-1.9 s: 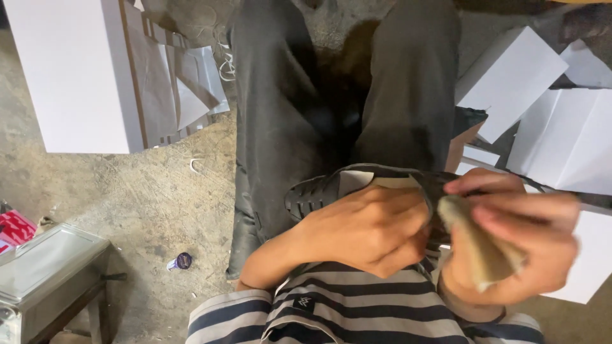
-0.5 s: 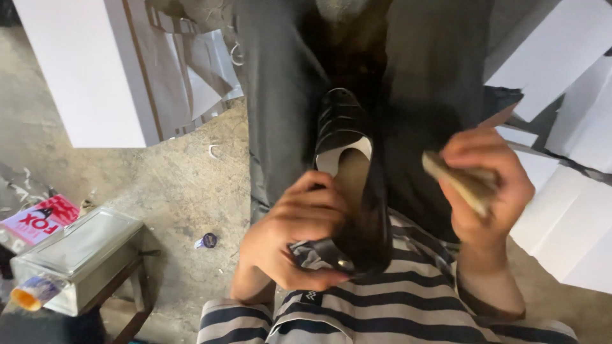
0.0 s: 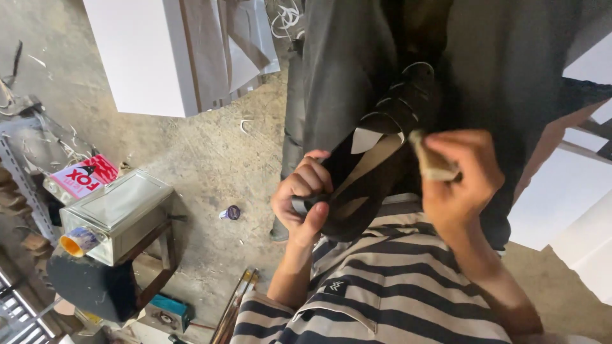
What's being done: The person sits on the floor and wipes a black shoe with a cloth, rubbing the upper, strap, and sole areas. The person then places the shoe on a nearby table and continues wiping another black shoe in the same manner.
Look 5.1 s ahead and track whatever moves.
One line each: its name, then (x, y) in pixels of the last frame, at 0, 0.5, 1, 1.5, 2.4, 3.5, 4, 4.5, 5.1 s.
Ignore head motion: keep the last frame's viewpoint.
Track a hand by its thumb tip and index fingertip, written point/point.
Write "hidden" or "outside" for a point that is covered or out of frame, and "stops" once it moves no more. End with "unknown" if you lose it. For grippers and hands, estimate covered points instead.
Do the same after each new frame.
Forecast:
black leather sandal shoe: (371, 158) (376, 149) (369, 138) (377, 128) (389, 147) (393, 140) (394, 141) (397, 139) (390, 140)
folded beige cloth: (432, 161) (488, 108) (457, 106) (384, 183) (424, 148) (434, 111) (502, 106) (560, 35) (583, 96)
left hand: (327, 205)/(309, 206) (300, 182)/(295, 186) (380, 172)/(354, 167) (378, 177)/(367, 160) (391, 187)/(397, 159) (412, 176)/(402, 153) (410, 174)/(404, 150) (414, 173)/(405, 153) (403, 178)/(395, 159)
right hand: (425, 142)/(424, 140) (480, 99)/(496, 95) (442, 94)/(459, 89) (382, 172)/(371, 171) (425, 133)/(419, 137) (434, 96)/(427, 100) (485, 97)/(510, 91) (532, 31)/(558, 34) (558, 92)/(584, 89)

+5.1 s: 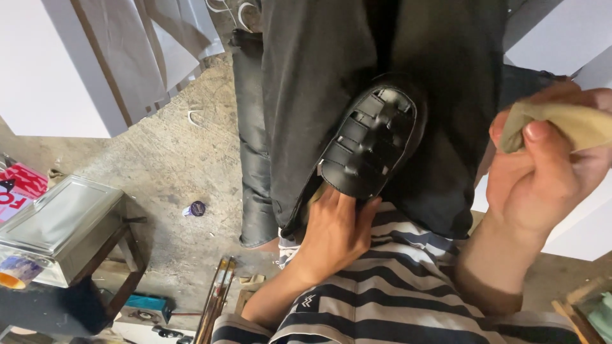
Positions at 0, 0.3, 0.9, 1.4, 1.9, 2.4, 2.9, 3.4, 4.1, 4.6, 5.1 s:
black leather sandal shoe: (358, 161) (358, 156) (358, 153) (367, 155) (379, 176) (431, 198) (438, 231) (489, 200) (478, 184) (438, 178) (461, 191)
folded beige cloth: (557, 126) (537, 126) (383, 169) (412, 103) (607, 78) (427, 258) (608, 166) outside outside (495, 202) (604, 229)
left hand: (374, 202)/(365, 182) (374, 202)/(363, 186) (382, 195)/(364, 175) (386, 189)/(368, 167) (386, 222)/(379, 189) (409, 244)/(408, 240) (414, 279)/(400, 274) (432, 222)/(449, 196) (444, 183)/(419, 204) (466, 209)/(439, 209) (481, 225)/(470, 201)
right hand: (533, 121)/(557, 116) (512, 119)/(537, 117) (397, 159)/(387, 153) (417, 91)/(415, 89) (599, 75)/(611, 63) (426, 276)/(427, 244) (593, 153)/outside outside outside (522, 191)/(500, 184) (573, 197)/(606, 205)

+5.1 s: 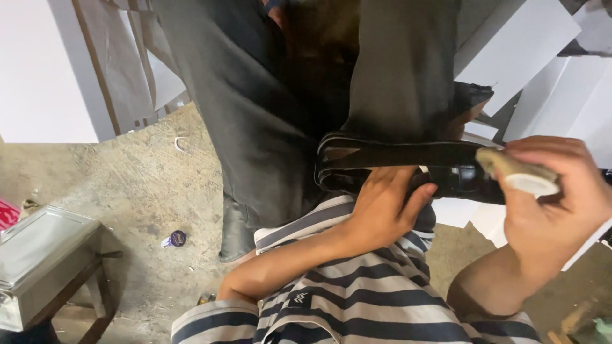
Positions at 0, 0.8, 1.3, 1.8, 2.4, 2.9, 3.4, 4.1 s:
black leather sandal shoe: (411, 164) (380, 160) (405, 189) (410, 161) (433, 197) (419, 195) (391, 183) (369, 166)
folded beige cloth: (516, 172) (447, 218) (535, 143) (405, 232) (593, 152) (538, 208) (469, 243) (428, 194)
left hand: (428, 188)/(421, 176) (375, 179)/(363, 197) (396, 213)/(371, 221) (412, 228)/(415, 176) (432, 233)/(434, 222) (462, 247)/(472, 228) (441, 244)/(409, 236) (410, 223)/(374, 221)
right hand: (491, 150)/(514, 152) (440, 221)/(440, 199) (510, 124)/(533, 113) (423, 196)/(402, 205) (579, 125)/(576, 122) (511, 166)/(546, 181) (451, 238)/(460, 214) (412, 182)/(424, 180)

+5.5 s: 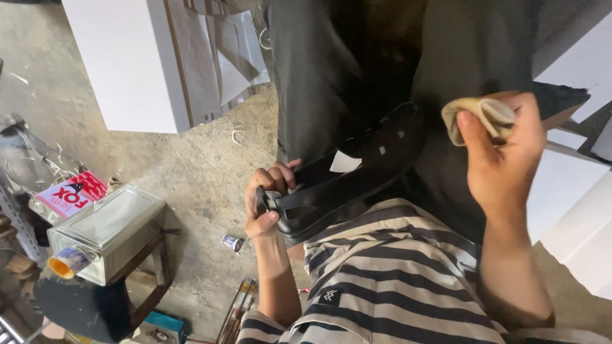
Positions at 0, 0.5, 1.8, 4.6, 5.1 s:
black leather sandal shoe: (346, 177) (341, 174) (365, 176) (449, 198) (453, 176)
folded beige cloth: (478, 118) (373, 178) (494, 129) hidden (399, 237)
left hand: (278, 218)/(268, 198) (281, 203)/(269, 192) (358, 195)/(359, 197) (456, 227)/(448, 218) (468, 211)/(476, 186)
right hand: (463, 110)/(486, 111) (381, 178)/(382, 177) (477, 118)/(500, 120) unknown

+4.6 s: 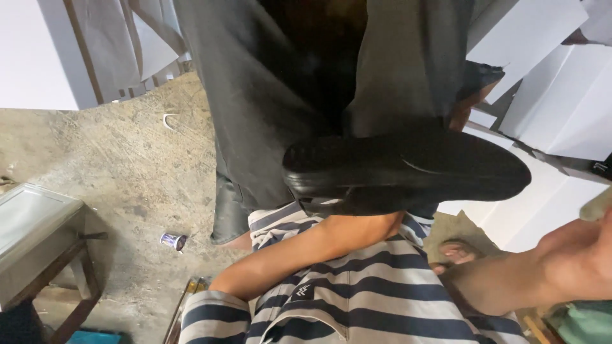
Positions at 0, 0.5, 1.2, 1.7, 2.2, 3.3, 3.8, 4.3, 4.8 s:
black leather sandal shoe: (402, 174) (404, 153) (476, 86) outside outside outside outside hidden hidden
black leather sandal shoe: hidden hidden hidden hidden hidden hidden hidden (242, 98) (253, 78)
folded beige cloth: hidden (358, 216) (553, 150) (487, 103) (499, 96) (501, 96) (486, 96) (349, 98) (322, 100)
left hand: (410, 201)/(402, 194) (421, 185)/(426, 161) (435, 143)/(447, 122) outside outside unknown

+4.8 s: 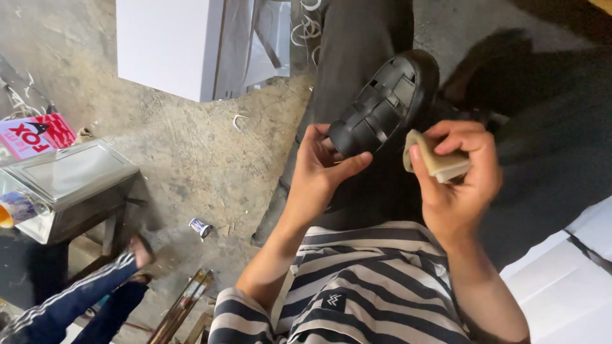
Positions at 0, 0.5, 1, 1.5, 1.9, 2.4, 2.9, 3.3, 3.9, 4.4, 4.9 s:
black leather sandal shoe: (371, 122) (375, 121) (372, 120) (368, 122) (365, 130) (372, 145) (385, 138) (382, 148) (342, 124) (375, 126) (368, 126)
folded beige cloth: (435, 159) (419, 133) (417, 132) (411, 136) (448, 156) (480, 155) (389, 202) (384, 222) (437, 150) (527, 114) (416, 130)
left hand: (367, 155)/(340, 138) (393, 155)/(354, 138) (388, 156)/(350, 143) (386, 157)/(349, 143) (375, 161)/(342, 148) (360, 173)/(350, 153) (357, 153)/(373, 155) (361, 172)/(372, 160) (350, 149)/(349, 132) (388, 146)/(384, 130) (384, 145)/(379, 128)
right hand: (418, 143)/(444, 151) (410, 108)/(425, 133) (407, 104)/(418, 125) (399, 109)/(411, 127) (433, 140)/(458, 146) (463, 147)/(484, 137) (386, 183)/(392, 191) (380, 203)/(377, 209) (419, 137)/(439, 138) (514, 102)/(541, 114) (422, 108)/(428, 112)

